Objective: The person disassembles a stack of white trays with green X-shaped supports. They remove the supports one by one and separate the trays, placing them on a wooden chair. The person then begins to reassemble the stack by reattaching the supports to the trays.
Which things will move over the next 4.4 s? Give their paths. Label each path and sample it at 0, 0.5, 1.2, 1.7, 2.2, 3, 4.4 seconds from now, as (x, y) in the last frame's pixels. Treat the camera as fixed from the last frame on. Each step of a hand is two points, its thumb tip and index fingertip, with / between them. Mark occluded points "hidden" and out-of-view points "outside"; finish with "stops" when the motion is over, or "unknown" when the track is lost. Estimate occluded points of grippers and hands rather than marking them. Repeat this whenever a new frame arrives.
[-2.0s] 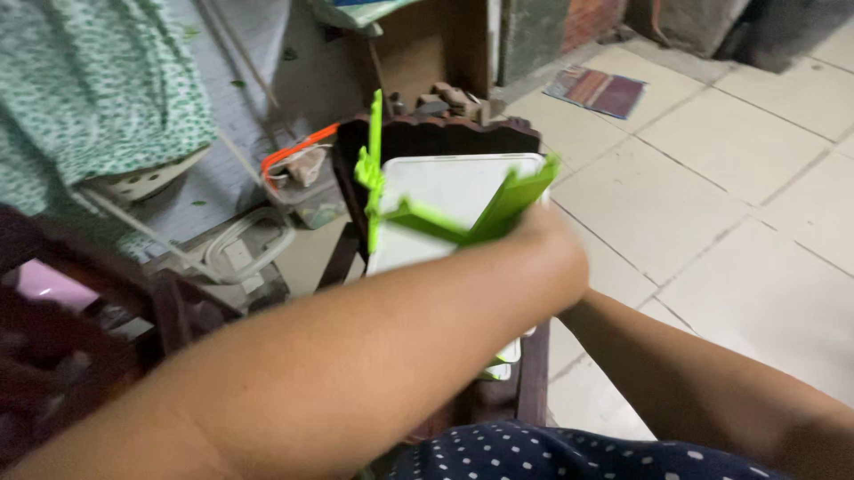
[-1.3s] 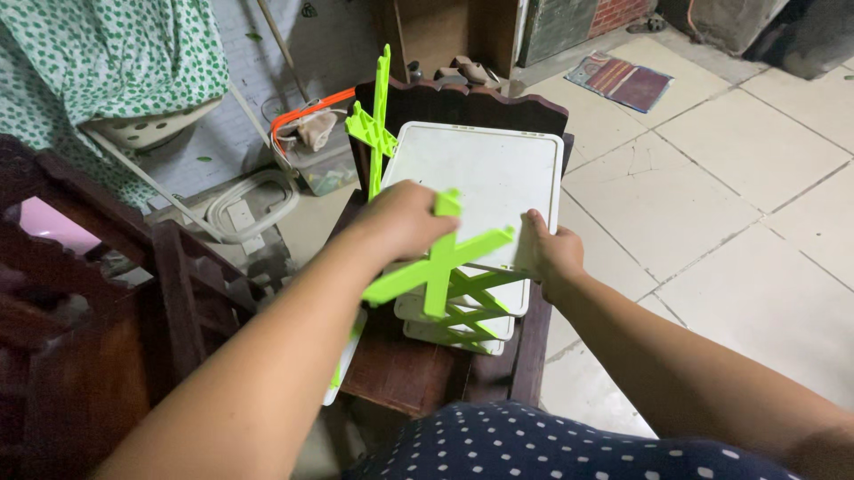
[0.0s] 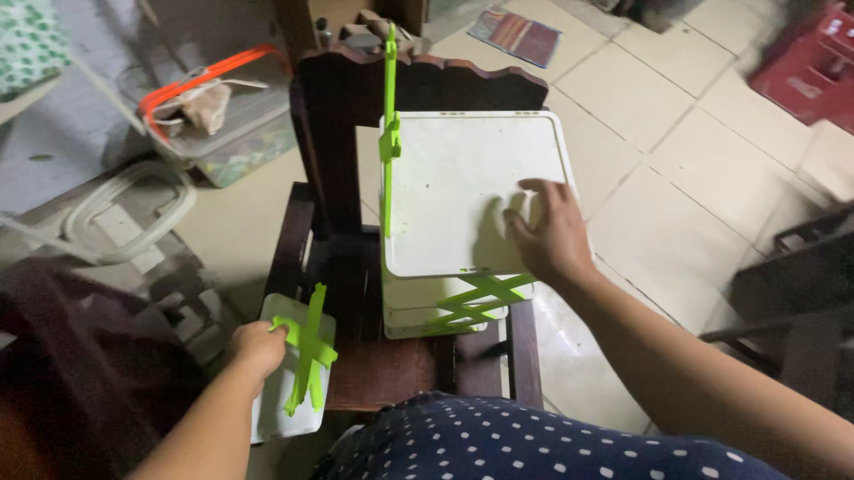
green X-shaped support: (308, 345) (302, 353) (357, 354) stops
green X-shaped support: (390, 137) (390, 137) (390, 137) (384, 140) (385, 145) (375, 146) (344, 192)
left hand: (285, 331)/(279, 338) (283, 343)/(271, 343) (318, 228)/(310, 220) (398, 210)/(377, 227) (395, 212)/(376, 227) (399, 210)/(378, 227) (388, 253)/(373, 267)
right hand: (513, 216)/(530, 186) (502, 246)/(513, 216) (499, 245)/(515, 215) (456, 285)/(469, 208) (450, 283)/(439, 222) (455, 280)/(441, 219) (461, 277)/(460, 223)

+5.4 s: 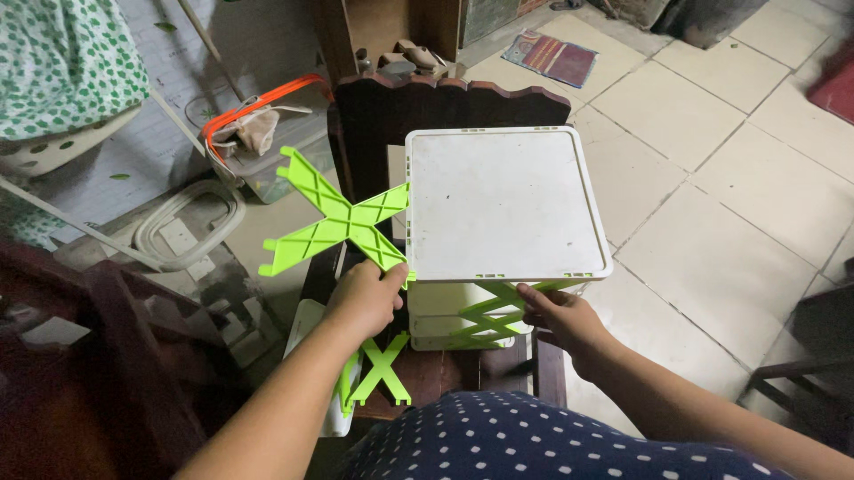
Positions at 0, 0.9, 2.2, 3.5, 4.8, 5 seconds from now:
green X-shaped support: (348, 221) (343, 228) (360, 229) (329, 340) (355, 396) (362, 415)
left hand: (403, 268)/(398, 282) (403, 271)/(398, 284) (419, 273)/(415, 285) (326, 372)/(314, 372) (322, 355)/(323, 354) (337, 336)/(335, 332)
right hand: (525, 290)/(524, 303) (577, 283)/(563, 275) (604, 265)/(593, 273) (601, 269)/(592, 275) (606, 285)/(597, 293) (604, 283)/(595, 290)

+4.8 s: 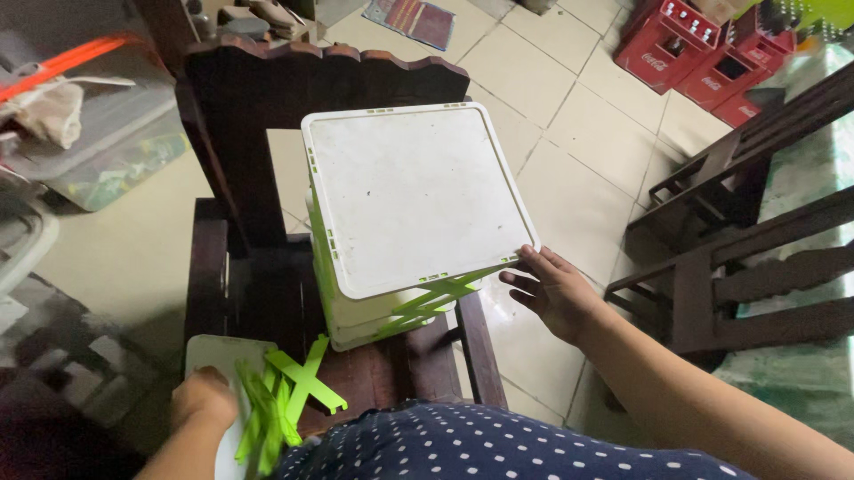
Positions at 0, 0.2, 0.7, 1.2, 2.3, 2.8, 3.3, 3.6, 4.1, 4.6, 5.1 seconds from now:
green X-shaped support: (267, 411) (280, 427) (280, 427) (280, 427) (280, 427) hidden hidden hidden hidden hidden hidden
white square tray: (415, 197) (415, 197) (415, 197) (426, 188) (439, 186) (428, 194) (431, 194) (421, 188) (420, 176) (435, 143) (455, 175)
white and green tiered rack: (398, 313) (398, 313) (398, 313) (455, 308) (469, 312) (487, 318) (485, 320) (483, 316) (449, 297) (491, 305) (535, 324)
left hand: (219, 380)/(218, 378) (237, 357)/(233, 351) (429, 285)/(417, 248) (409, 281)/(437, 241) (419, 286)/(442, 224) (478, 268)/(509, 214) (477, 259)/(499, 218) (504, 266)/(503, 246) (454, 250)/(457, 250) (456, 196)/(463, 200) (465, 238)/(483, 265)
right hand: (527, 248)/(520, 257) (526, 247)/(518, 254) (528, 251)/(521, 256) (514, 261)/(507, 247) (518, 265)/(510, 240) (506, 270)/(496, 264) (502, 271)/(492, 261) (504, 268)/(492, 261) (481, 255)/(467, 254) (493, 217)/(475, 215) (552, 209)/(521, 223)

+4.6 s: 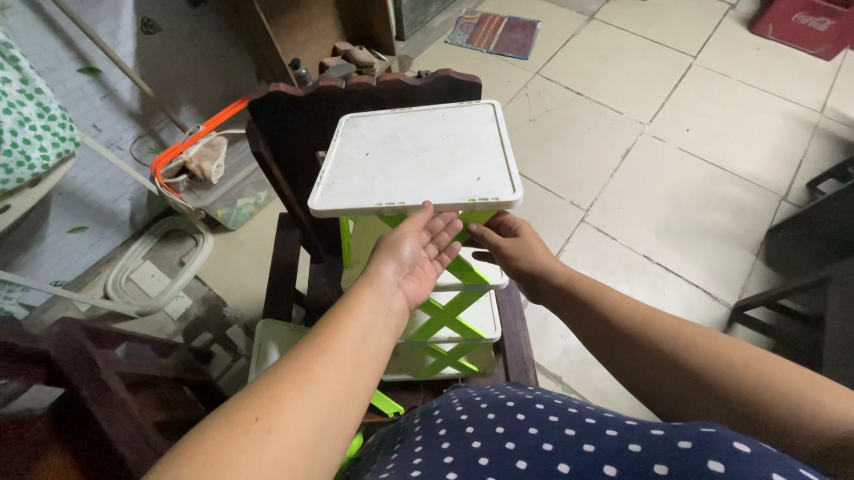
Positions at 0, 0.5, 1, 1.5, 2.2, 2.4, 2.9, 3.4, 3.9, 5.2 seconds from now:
white square tray: (418, 159) (421, 186) (411, 210) (403, 204) (417, 214) (409, 225) (411, 220) (410, 220) (409, 222) (392, 178)
white and green tiered rack: (438, 307) (434, 321) (420, 322) (420, 322) (420, 322) (420, 322) (456, 346) (458, 348) (443, 335) (450, 301)
left hand: (426, 205)/(443, 209) (424, 244)/(449, 270) (305, 270)/(326, 286) (316, 256)/(316, 249) (389, 277)/(362, 222) (461, 318)/(480, 249) (467, 283)/(477, 218) (463, 295)/(474, 219) (425, 298)/(418, 294) (388, 229)/(414, 232)
right hand: (474, 225)/(464, 223) (519, 214)/(493, 229) (497, 231)/(488, 238) (489, 229)/(483, 233) (511, 241)/(496, 250) (518, 245)/(494, 260) (479, 301)/(470, 299) (477, 302)/(466, 294) (517, 261)/(495, 285) (459, 287)/(449, 302)

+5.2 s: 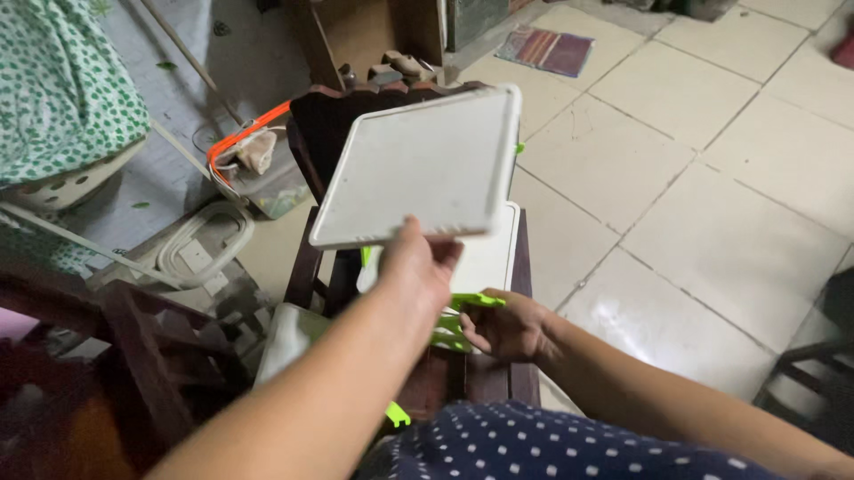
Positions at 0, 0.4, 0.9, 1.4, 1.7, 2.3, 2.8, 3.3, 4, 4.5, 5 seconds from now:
white square tray: (420, 167) (431, 191) (430, 192) (433, 194) (432, 198) (428, 195) (420, 197) (422, 192) (422, 192) (432, 191) (423, 193)
white and green tiered rack: (464, 293) (427, 298) (426, 293) (397, 301) (397, 301) (413, 296) (410, 297) (421, 298) (436, 301) (437, 302) (430, 304)
left hand: (413, 217)/(438, 223) (438, 248)/(458, 257) (440, 258)/(453, 272) (351, 257)/(355, 264) (344, 243)/(351, 244) (338, 229)/(340, 224) (340, 230)/(347, 218) (346, 231)/(349, 219) (350, 224)/(350, 205) (357, 228)/(357, 208) (350, 231)/(349, 212)
right hand: (477, 282)/(466, 296) (477, 268)/(462, 283) (480, 263)/(464, 286) (466, 312)/(456, 331) (419, 313)/(413, 300) (369, 307)/(382, 291) (354, 285)/(352, 280) (358, 280)/(361, 276) (367, 262)/(374, 247) (371, 244)/(379, 230) (371, 241)/(378, 229)

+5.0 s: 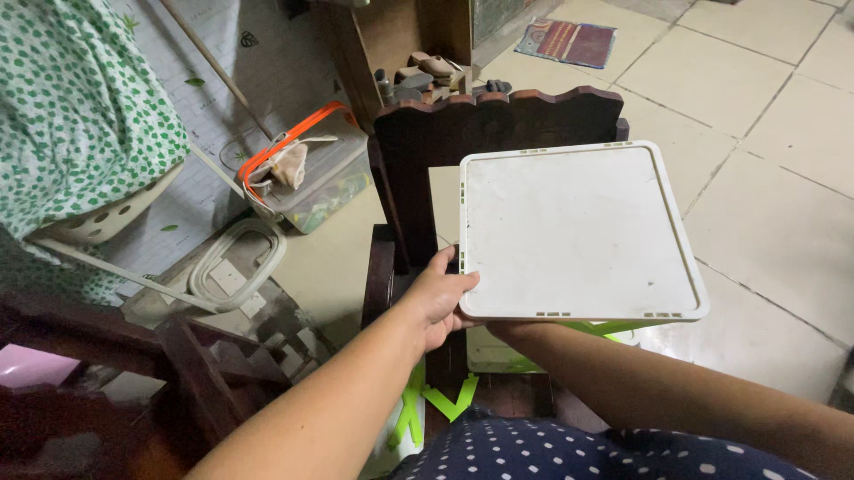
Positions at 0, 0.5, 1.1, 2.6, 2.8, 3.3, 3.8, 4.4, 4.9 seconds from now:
left hand: (478, 271)/(462, 247) (477, 265)/(469, 245) (478, 266)/(478, 248) (480, 174)/(467, 187) (479, 161)/(464, 179) (496, 149)/(479, 170) (508, 140)/(474, 157) (476, 165)/(461, 184) (484, 203)/(468, 228)
right hand: (473, 275)/(474, 260) (470, 277)/(471, 263) (597, 371)/(574, 364) (694, 249)/(680, 252) (695, 253)/(680, 255) (686, 263)/(671, 263) (683, 265)/(669, 269) (686, 262)/(670, 263) (684, 260)/(672, 262)

